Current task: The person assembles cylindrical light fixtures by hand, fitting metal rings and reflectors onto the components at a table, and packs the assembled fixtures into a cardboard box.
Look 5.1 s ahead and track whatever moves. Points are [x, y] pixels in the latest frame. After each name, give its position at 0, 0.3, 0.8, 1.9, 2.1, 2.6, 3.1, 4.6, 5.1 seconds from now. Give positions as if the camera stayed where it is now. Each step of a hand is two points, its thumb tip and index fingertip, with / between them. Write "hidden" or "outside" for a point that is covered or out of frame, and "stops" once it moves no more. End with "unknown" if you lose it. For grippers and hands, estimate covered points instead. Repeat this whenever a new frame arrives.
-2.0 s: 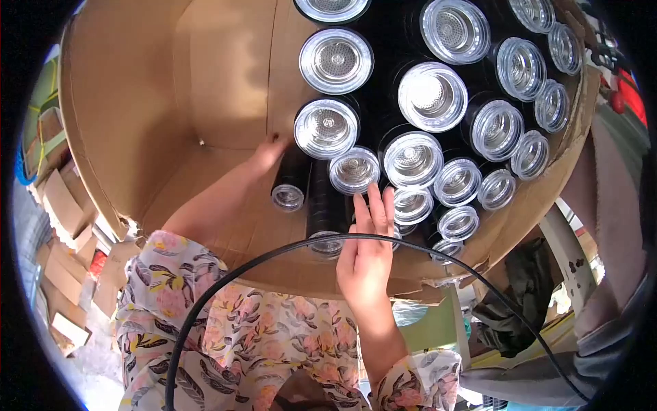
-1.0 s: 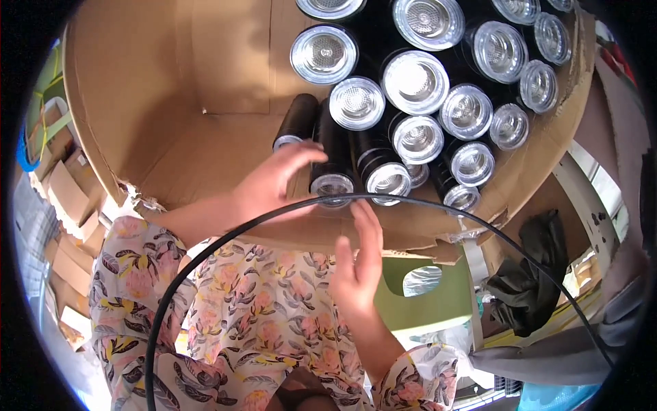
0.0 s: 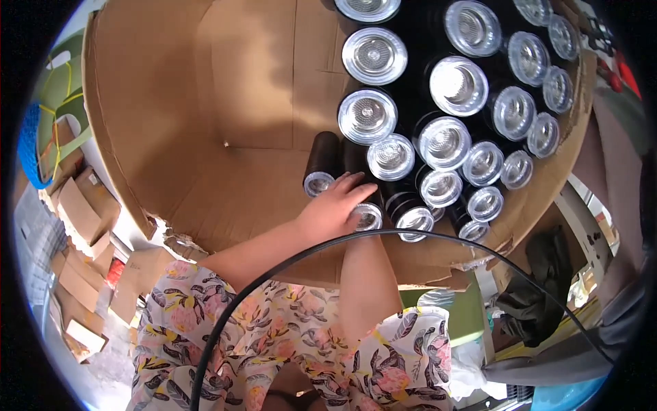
left hand: [355, 214]/[373, 186] [361, 221]/[382, 188] [367, 214]/[386, 182] unknown
right hand: [358, 173]/[340, 162] [351, 174]/[332, 166] [346, 172]/[328, 167] [361, 238]/[347, 227] [366, 239]/[350, 224] [355, 214]/[343, 201] [356, 202]/[343, 182] [421, 350]/[411, 333] [476, 367]/[488, 344]

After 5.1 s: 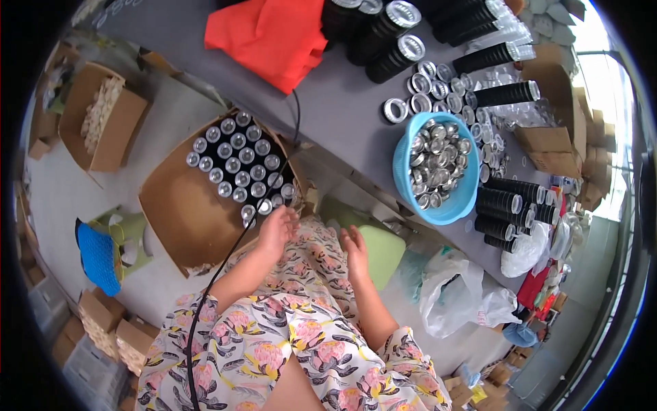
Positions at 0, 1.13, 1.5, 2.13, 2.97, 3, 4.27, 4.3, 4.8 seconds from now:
round metal reflector: hidden [433, 168] [439, 162] [417, 137] [413, 62] [411, 56] [327, 110] [321, 113] hidden
black housing with clear rim: hidden [398, 52] [398, 52] [398, 52] [398, 52] [398, 52] [335, 102] [328, 106] [355, 78]
left hand: [282, 207]/[292, 211] [392, 178]/[392, 175] [412, 173]/[412, 173] [369, 138]/[371, 132] [359, 145]/[363, 131] [370, 132]/[375, 116] [331, 131]/[334, 118] [324, 132]/[327, 119] [407, 88]/[417, 77]
right hand: [346, 236]/[350, 225] [429, 170]/[429, 169] [442, 162]/[440, 163] [422, 146]/[424, 142] [415, 79]/[417, 73] [413, 70]/[413, 64] [409, 164]/[412, 160] [410, 161]/[414, 158] [425, 72]/[421, 69]

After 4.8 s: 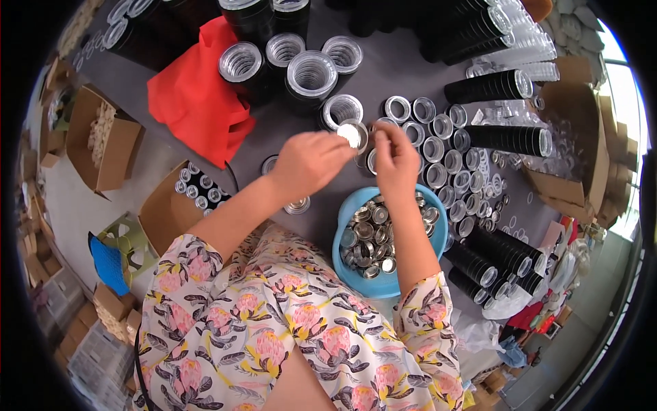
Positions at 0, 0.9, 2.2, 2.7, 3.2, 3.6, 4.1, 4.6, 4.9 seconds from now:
round metal reflector: [351, 137] [331, 135] [272, 170] stops
black housing with clear rim: [342, 111] [331, 136] [272, 170] stops
round metal reflector: [384, 127] hidden [335, 114] stops
round metal reflector: hidden hidden hidden hidden hidden [334, 176] [332, 119] [307, 76] [308, 72]
left hand: [344, 164]/[357, 151] [326, 163]/[335, 147] [357, 229]/[358, 228] [346, 241]/[348, 232] [348, 238]/[350, 229] [338, 193]/[336, 186] [328, 144]/[334, 136] [298, 99]/[301, 86] [302, 96]/[300, 88]
right hand: [376, 135]/[375, 127] [352, 222]/[359, 222] [398, 195]/[399, 190] [358, 247]/[360, 237] [353, 247]/[357, 237] [355, 243]/[355, 238] stops

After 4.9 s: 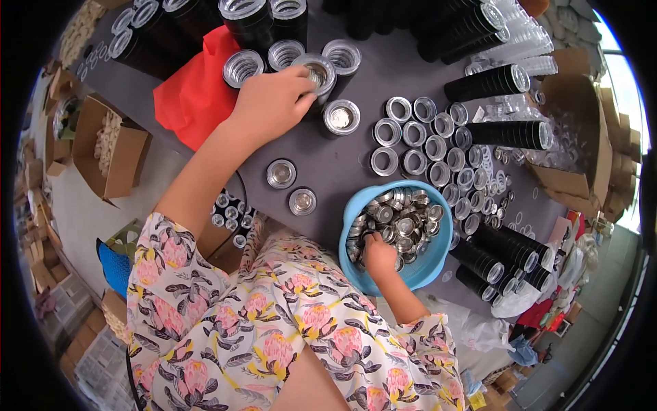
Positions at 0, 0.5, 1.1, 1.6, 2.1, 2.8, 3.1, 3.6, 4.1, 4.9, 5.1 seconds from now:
round metal reflector: [314, 76] [274, 173] [280, 173] [280, 173] [280, 173] [280, 173] [280, 173] [280, 173] hidden hidden hidden
black housing with clear rim: [313, 76] [274, 173] [280, 173] [280, 173] [280, 173] [280, 173] [280, 173] [280, 173] hidden hidden hidden
round metal reflector: hidden hidden hidden hidden [316, 93] [315, 84] [316, 80] [316, 80] [273, 151] [289, 173] [276, 175]
black housing with clear rim: hidden [312, 81] [312, 81] [312, 81] [312, 81] [312, 81] [314, 80] [315, 80] [274, 151] [289, 173] [276, 175]
round metal reflector: hidden hidden hidden hidden [405, 229] [388, 153] [366, 135] [354, 124] [312, 80] [321, 84] [306, 86]
left hand: [309, 100]/[307, 92] [279, 191]/[280, 180] [362, 241]/[363, 239] [370, 240]/[371, 234] [314, 114]/[322, 103] [316, 109]/[313, 99] [312, 105]/[314, 95] [319, 102]/[316, 98] [290, 174]/[289, 164] [299, 193]/[299, 181] [338, 219]/[339, 212]
right hand: [368, 246]/[368, 241] [370, 244]/[370, 229] [387, 233]/[391, 222] [394, 229]/[402, 222] [401, 231]/[404, 231] [393, 162]/[392, 157] [375, 139]/[370, 133] [370, 126]/[363, 126] [327, 93]/[324, 87] [322, 107]/[326, 92] [385, 120]/[385, 109]

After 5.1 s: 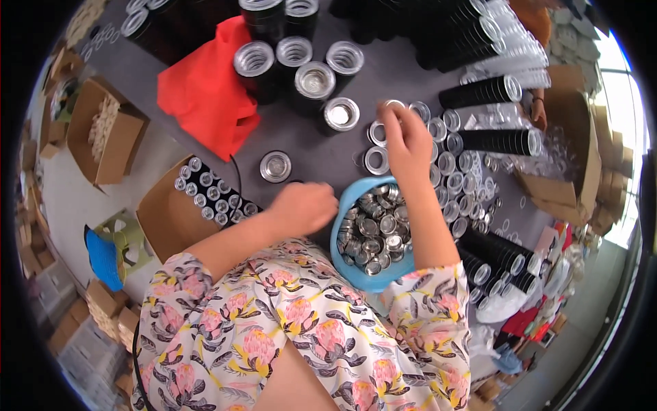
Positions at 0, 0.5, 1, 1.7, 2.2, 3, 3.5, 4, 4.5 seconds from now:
round metal reflector: hidden hidden [417, 212] [343, 58] [344, 56] [266, 169] stops
black housing with clear rim: [345, 58] [345, 58] [345, 58] [345, 58] [345, 53] [266, 169] stops
round metal reflector: hidden hidden hidden hidden [288, 75] [262, 98] [302, 76] [307, 95] [310, 91]
black housing with clear rim: [314, 80] [314, 80] [314, 80] [314, 80] [314, 80] [314, 80] [331, 69] [354, 79] [356, 87]
black housing with clear rim: hidden hidden hidden hidden hidden hidden [323, 80] [341, 88] [340, 95]
left hand: [327, 215]/[329, 208] [348, 235]/[349, 232] [368, 244]/[365, 238] [307, 95]/[310, 86] [280, 86]/[279, 82] [264, 117]/[262, 109] [298, 93]/[297, 87] [297, 118]/[304, 106] [299, 113]/[315, 96]
right hand: [381, 119]/[381, 109] [380, 231]/[384, 224] [415, 208]/[413, 212] [347, 72]/[346, 67] [345, 71]/[346, 66] [294, 166]/[291, 151] [353, 80]/[348, 78] [371, 94]/[366, 88] [371, 98]/[366, 92]

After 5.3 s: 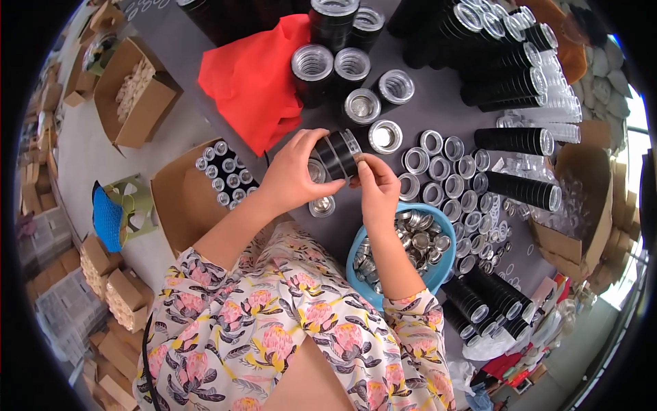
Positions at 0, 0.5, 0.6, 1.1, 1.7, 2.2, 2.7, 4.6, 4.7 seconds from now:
black housing with clear rim: [346, 152] [316, 174] [314, 177] stops
black housing with clear rim: [330, 157] [273, 150] [277, 152] [316, 175] [354, 184] [352, 180] hidden [358, 172] [358, 172]
thin translucent gasket ring: hidden [314, 127] [314, 127] [314, 127] [314, 127] [311, 126] [344, 166] hidden hidden
left hand: [336, 182]/[326, 131] [279, 167]/[265, 131] [285, 170]/[270, 130] [304, 189]/[313, 158] [287, 137]/[292, 139] [307, 140]/[309, 133] [327, 167]/[327, 164] [377, 220]/[379, 205] [383, 226]/[386, 212]
right hand: [360, 162]/[356, 155] [319, 194]/[316, 185] [317, 198]/[312, 188] [340, 204]/[345, 181] [362, 179]/[363, 166] [355, 172]/[357, 163] [336, 164]/[348, 139] [373, 240]/[396, 220] [382, 245]/[401, 228]

